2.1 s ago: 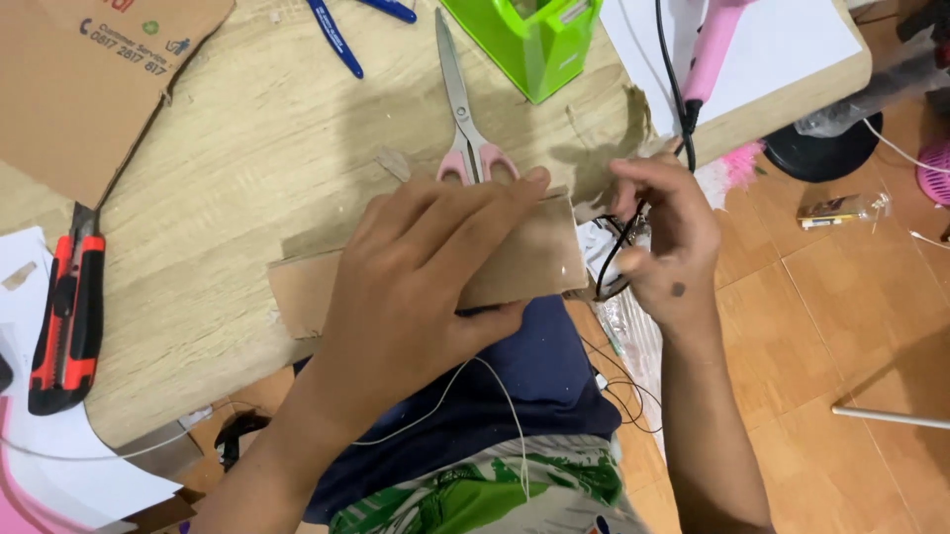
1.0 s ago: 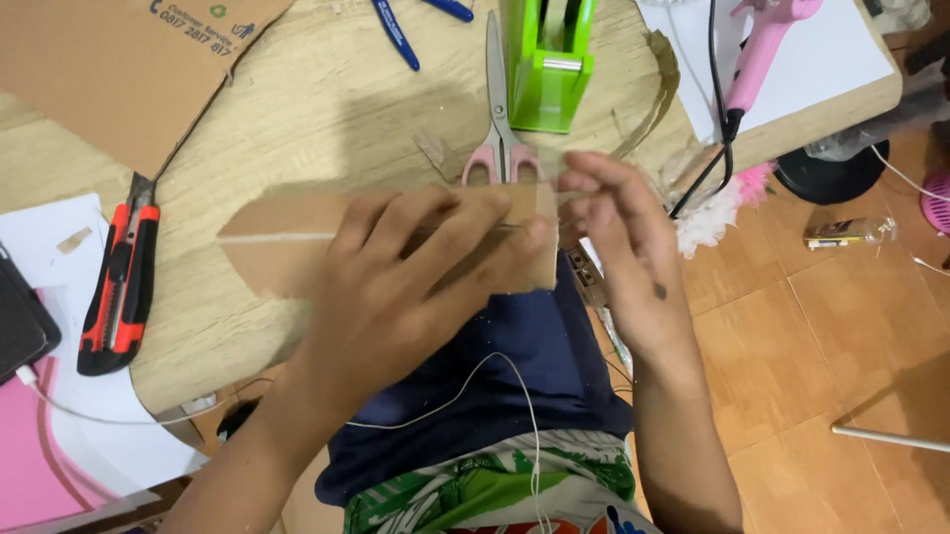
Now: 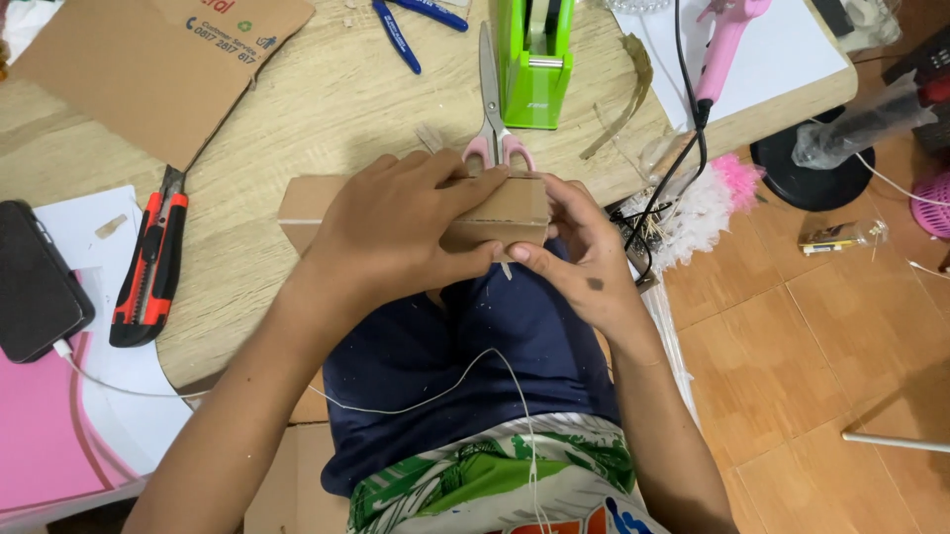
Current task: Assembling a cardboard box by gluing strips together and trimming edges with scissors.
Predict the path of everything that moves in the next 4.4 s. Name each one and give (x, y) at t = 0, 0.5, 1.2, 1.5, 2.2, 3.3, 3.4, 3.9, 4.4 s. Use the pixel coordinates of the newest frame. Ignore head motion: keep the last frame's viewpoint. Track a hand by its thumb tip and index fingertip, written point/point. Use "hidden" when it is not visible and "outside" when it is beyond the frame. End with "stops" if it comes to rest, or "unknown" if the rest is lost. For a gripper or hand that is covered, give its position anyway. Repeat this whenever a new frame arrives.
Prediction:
strip of clear tape: (537, 197) (540, 180) (540, 180) (542, 179) (544, 184) (545, 152) (546, 155) (534, 199) (537, 199)
left hand: (500, 248)/(504, 171) (500, 233)/(502, 165) (501, 234)/(505, 172) (502, 232)/(506, 172) (501, 211)/(484, 172) (517, 238)/(501, 152) (518, 247)/(502, 155) (510, 259)/(483, 177) (513, 258)/(493, 170)
right hand: (513, 245)/(527, 172) (566, 160)/(533, 166) (543, 159)/(540, 171) (544, 158)/(544, 176) (523, 217)/(531, 155) (587, 116)/(542, 104) (624, 107)/(546, 105) (543, 162)/(526, 176) (538, 165)/(531, 178)

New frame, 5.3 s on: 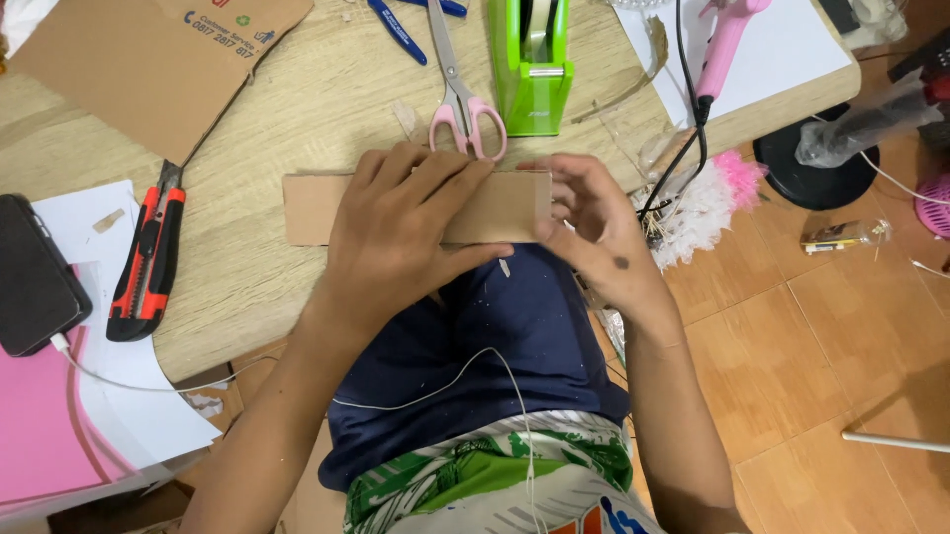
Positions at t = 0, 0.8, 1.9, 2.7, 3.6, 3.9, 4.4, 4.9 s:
strip of clear tape: (543, 193) (543, 156) (548, 146) (541, 141) (538, 150) (542, 152) (545, 157) (540, 164)
left hand: (521, 252)/(488, 163) (497, 229)/(498, 166) (507, 212)/(518, 191) (493, 208)/(510, 195) (494, 214)/(507, 179) (484, 186)/(493, 157) (515, 192)/(491, 165) (497, 219)/(496, 175)
right hand: (535, 211)/(538, 160) (508, 217)/(561, 113) (575, 145)/(548, 101) (539, 151)/(531, 160) (535, 170)/(527, 160) (528, 180)/(544, 140) (531, 198)/(544, 152) (567, 169)/(550, 129)

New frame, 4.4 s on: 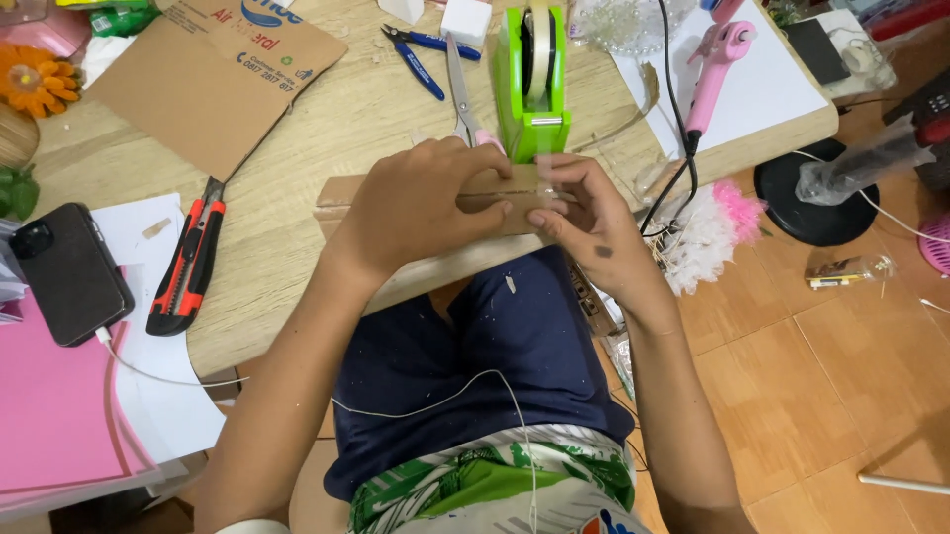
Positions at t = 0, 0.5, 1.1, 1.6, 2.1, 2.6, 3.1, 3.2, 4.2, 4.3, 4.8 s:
long brown cardboard box tube: (435, 208) (435, 206) (442, 224) (442, 222) (440, 221) (436, 225) (407, 276) (405, 271) (386, 294) (384, 292) (383, 302)
strip of clear tape: (545, 178) (540, 184) (547, 200) (548, 199) (547, 201) (548, 208) (530, 253) (527, 268) (545, 259) (544, 256) (543, 268)
left hand: (517, 207)/(497, 184) (501, 232)/(501, 193) (508, 249)/(506, 209) (512, 247)/(511, 210) (512, 241)/(508, 213) (511, 238)/(513, 215) (484, 284)/(487, 272) (481, 288)/(480, 265) (488, 317)/(502, 306) (492, 328)/(498, 316) (458, 355)/(475, 349)
right hand: (532, 213)/(544, 174) (564, 189)/(549, 154) (574, 191)/(554, 140) (560, 189)/(543, 163) (544, 151)/(538, 155) (553, 162)/(543, 172) (541, 206)/(541, 212) (541, 227)/(544, 236) (546, 215)/(545, 220) (543, 229)/(542, 238) (543, 262)/(551, 277)

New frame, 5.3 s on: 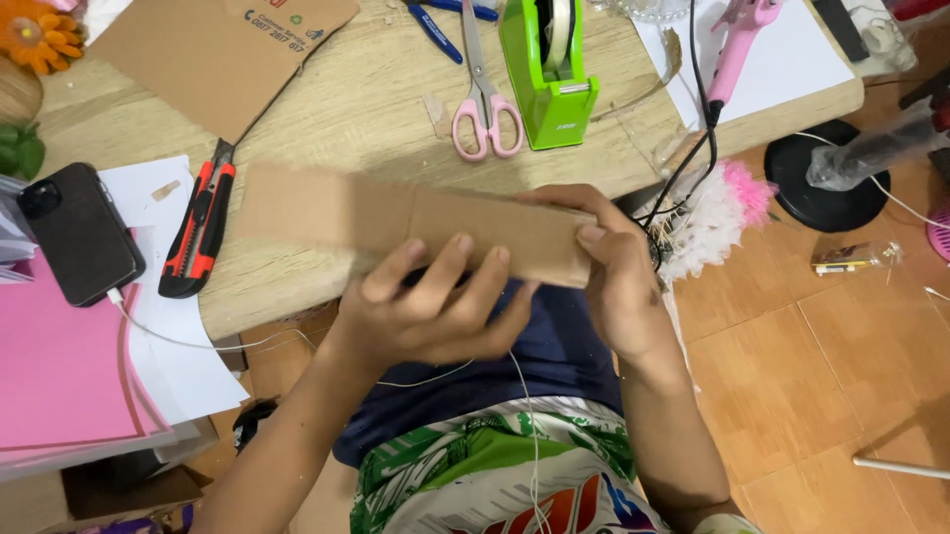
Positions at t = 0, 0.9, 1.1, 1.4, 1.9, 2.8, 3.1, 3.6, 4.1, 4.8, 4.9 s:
long brown cardboard box tube: (416, 225) (479, 259) (439, 262) (426, 279) (436, 241) (370, 221) (323, 249) (306, 237) (319, 247) (298, 257) (298, 255)
pink-handled scissors: (479, 79) (479, 79) (479, 79) (479, 79) (479, 79) (436, 78) (449, 109) (468, 172) (471, 254) (458, 251) (456, 249)
left hand: (523, 289)/(524, 287) (497, 292)/(483, 216) (500, 284)/(501, 216) (476, 289)/(458, 225) (489, 261)/(514, 195) (401, 243)/(368, 181) (381, 237)/(347, 212) (365, 233)/(343, 182) (398, 249)/(382, 200) (383, 268)/(364, 205) (383, 264)/(364, 201)
right hand: (588, 231)/(536, 202) (518, 294)/(606, 177) (528, 326)/(556, 186) (584, 172)/(610, 118) (608, 151)/(609, 110) (465, 173)/(429, 135) (449, 143)/(471, 140) (477, 251)/(467, 176) (475, 336)/(468, 270) (450, 320)/(459, 264) (452, 316)/(461, 261)

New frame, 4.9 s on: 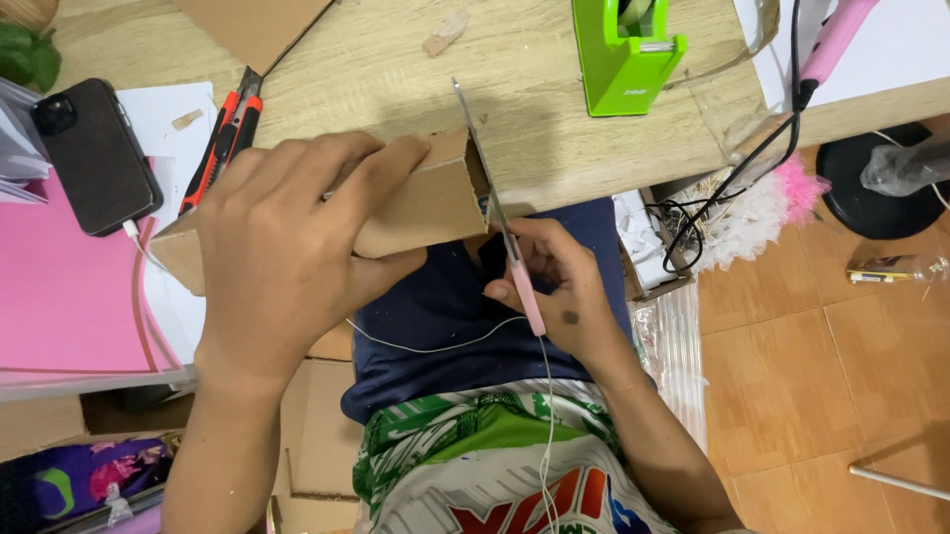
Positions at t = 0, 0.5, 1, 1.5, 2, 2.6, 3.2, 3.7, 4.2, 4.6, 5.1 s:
long brown cardboard box tube: (334, 208) (374, 197) (382, 205) (391, 188) (366, 209) (384, 194) (407, 210) (442, 230) (441, 229) (401, 204) (416, 148)
pink-handled scissors: (500, 217) (527, 221) (506, 224) (555, 204) (536, 223) (480, 239) (478, 239) (491, 239) (498, 233) (543, 212) (550, 226)
left hand: (424, 226)/(414, 153) (418, 243)/(408, 113) (393, 262)/(436, 110) (453, 242)/(385, 118) (294, 91)/(416, 99) (280, 117)/(342, 63) (309, 148)/(370, 75) (365, 152)/(380, 104) (376, 147)/(393, 111) (310, 136)/(306, 92) (451, 254)/(380, 240)
right hand: (487, 288)/(505, 230) (518, 289)/(508, 225) (498, 295)/(507, 231) (540, 271)/(530, 229) (532, 301)/(524, 242) (474, 322)/(500, 263) (477, 317)/(504, 261) (474, 317)/(501, 260) (481, 312)/(507, 254) (510, 305)/(524, 238) (531, 297)/(519, 242)

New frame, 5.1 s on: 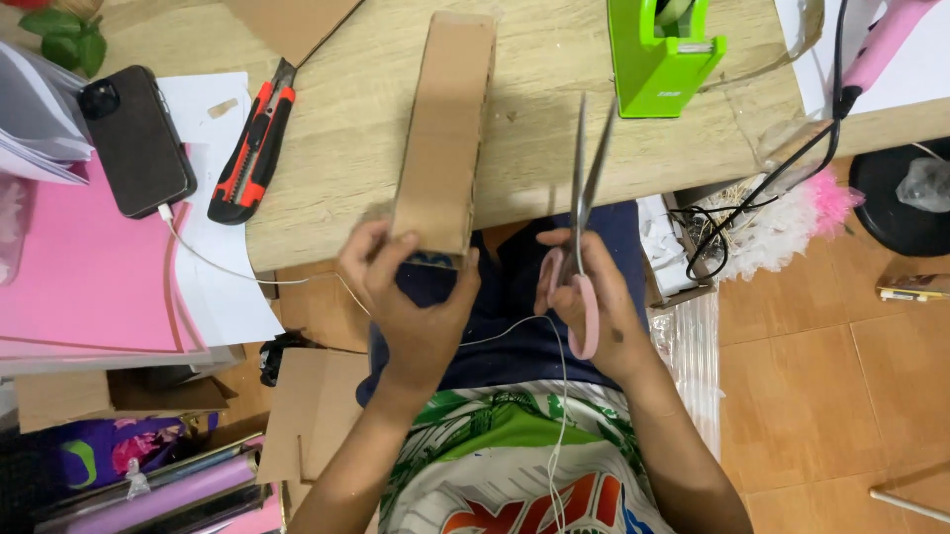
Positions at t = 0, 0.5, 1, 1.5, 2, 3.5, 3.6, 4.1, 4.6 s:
long brown cardboard box tube: (444, 141) (454, 143) (452, 119) (368, 122) (326, 126) (360, 126) (355, 131) (404, 139) (413, 140)
pink-handled scissors: (577, 223) (544, 259) (516, 255) (496, 247) (504, 261) (508, 247) (534, 227) (526, 98) (516, 95)
left hand: (473, 248)/(404, 230) (366, 202)/(371, 160) (453, 149)/(399, 82) (377, 187)/(302, 134) (350, 187)/(263, 149) (361, 168)/(281, 116) (356, 166)/(286, 114) (371, 152)/(365, 91) (373, 148)/(399, 95)
right hand: (553, 294)/(541, 239) (516, 313)/(522, 267) (486, 311)/(495, 261) (480, 302)/(506, 236) (494, 304)/(506, 238) (496, 294)/(512, 249) (505, 284)/(531, 226) (548, 149)/(563, 128) (542, 143)/(547, 120)

